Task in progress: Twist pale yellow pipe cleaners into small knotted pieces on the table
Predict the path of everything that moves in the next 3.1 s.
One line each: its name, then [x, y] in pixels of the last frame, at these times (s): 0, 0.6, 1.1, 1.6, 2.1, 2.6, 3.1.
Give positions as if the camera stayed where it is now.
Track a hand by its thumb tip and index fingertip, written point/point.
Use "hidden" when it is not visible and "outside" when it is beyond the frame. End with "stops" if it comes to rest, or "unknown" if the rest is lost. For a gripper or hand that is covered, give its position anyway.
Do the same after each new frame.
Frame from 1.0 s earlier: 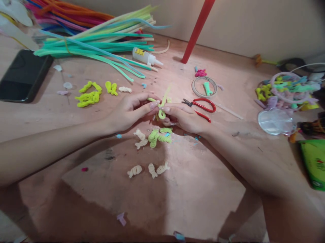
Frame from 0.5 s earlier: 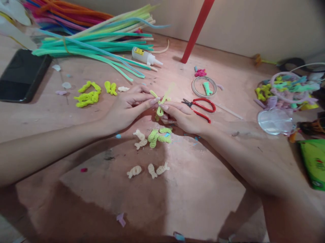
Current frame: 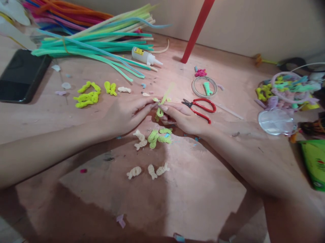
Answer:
pale yellow pipe cleaner: [160, 107] [159, 110] [162, 108] [163, 106] [161, 105] [166, 100] [162, 103]
left hand: [154, 107]/[161, 105] [167, 104]/[164, 116] [168, 111]/[163, 114] [165, 110]/[161, 119] [168, 114]/[158, 117] [163, 106]/[157, 117] [162, 107]/[164, 105]
right hand: [155, 106]/[165, 118] [156, 110]/[160, 122] [153, 111]/[164, 125] [156, 98]/[157, 118] [155, 102]/[155, 116] [158, 95]/[157, 108] [161, 90]/[160, 109]

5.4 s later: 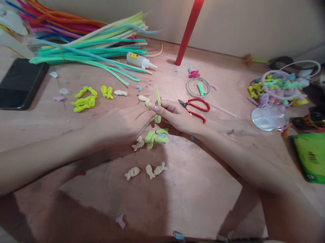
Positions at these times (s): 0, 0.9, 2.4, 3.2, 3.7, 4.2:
pale yellow pipe cleaner: [156, 108] [156, 109] [152, 105] [151, 103] [150, 104] [154, 105]
right hand: [147, 104]/[153, 117] [151, 99]/[156, 115] [141, 113]/[145, 112] [148, 108]/[151, 121] [148, 104]/[152, 118] [149, 102]/[154, 112]

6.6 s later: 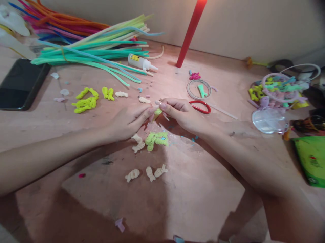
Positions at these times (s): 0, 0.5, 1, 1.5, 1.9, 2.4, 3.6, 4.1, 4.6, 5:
pale yellow pipe cleaner: [158, 110] [154, 108] [152, 110] [152, 115] [152, 109] [152, 109] [152, 111] [155, 111] [151, 109] [153, 111]
left hand: [157, 109]/[147, 124] [157, 110]/[152, 122] [153, 122]/[147, 130] [156, 106]/[144, 119] [150, 116]/[145, 122] [151, 114]/[144, 114] [153, 118]/[149, 115] [159, 107]/[146, 118] [150, 102]/[139, 116] [158, 107]/[144, 118]
right hand: [156, 103]/[163, 119] [153, 98]/[159, 117] [150, 102]/[166, 118] [153, 112]/[160, 125] [154, 108]/[155, 120] [151, 108]/[156, 118] [149, 112]/[155, 118] [152, 112]/[151, 118] [150, 109]/[151, 119] [149, 112]/[149, 120]

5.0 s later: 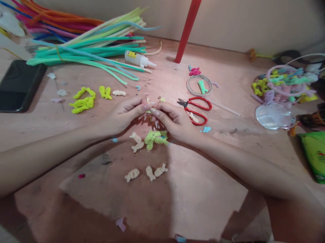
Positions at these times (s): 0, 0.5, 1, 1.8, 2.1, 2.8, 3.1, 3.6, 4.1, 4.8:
pale yellow pipe cleaner: [151, 109] [151, 108] [149, 122] [149, 135] stops
left hand: [155, 105]/[142, 117] [153, 104]/[139, 116] [143, 96]/[145, 118] [154, 118]/[150, 113] [151, 118]/[153, 110] [148, 132]/[160, 120] [138, 138]/[158, 131] [136, 143]/[150, 145] [140, 125]/[149, 122] [86, 54]/[85, 36]
right hand: [146, 110]/[147, 119] [147, 107]/[150, 117] [145, 123]/[159, 131] [167, 94]/[175, 111] [165, 103]/[161, 100] [168, 108]/[154, 103] [174, 114]/[161, 117] [155, 138]/[159, 134] [155, 130]/[160, 131] [171, 103]/[177, 110]

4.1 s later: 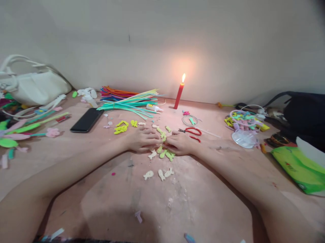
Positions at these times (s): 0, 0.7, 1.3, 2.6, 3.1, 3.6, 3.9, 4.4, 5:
mint green pipe cleaner: hidden hidden hidden hidden hidden hidden [135, 105] [144, 106] [155, 120]
left hand: [154, 143]/[159, 141] [126, 105]/[127, 97] [125, 100]/[128, 96] [129, 101]/[130, 103] [129, 100]/[131, 102] [128, 100]/[127, 95] [128, 100]/[127, 95] [127, 100]/[127, 96] [137, 99]/[138, 100]
right hand: [164, 146]/[167, 148] [173, 127]/[177, 132] [169, 132]/[175, 134] [154, 115]/[151, 114] [142, 115]/[143, 110] [141, 112]/[142, 107] [148, 112]/[148, 112] [162, 107]/[162, 113] [181, 128]/[180, 132]

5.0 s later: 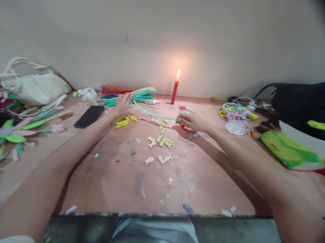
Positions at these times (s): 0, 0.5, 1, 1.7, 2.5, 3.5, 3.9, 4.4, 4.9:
mint green pipe cleaner: [154, 114] [154, 135] [164, 135] [189, 106] [196, 106] [189, 121] [189, 121] [188, 122] [184, 128]
mint green pipe cleaner: [152, 115] [159, 142] [165, 139] [163, 126] [164, 124] [179, 103] [178, 103] [175, 105] [165, 113]
cluster of pale yellow knotted pieces: [166, 143] [166, 143] [166, 143] [166, 143] hidden hidden [147, 120] [141, 120] [139, 117]
left hand: [136, 96]/[136, 97] [146, 138]/[143, 141] [144, 137]/[135, 141] [154, 111]/[154, 114] unknown
right hand: [178, 119]/[177, 124] [184, 143]/[179, 143] unknown

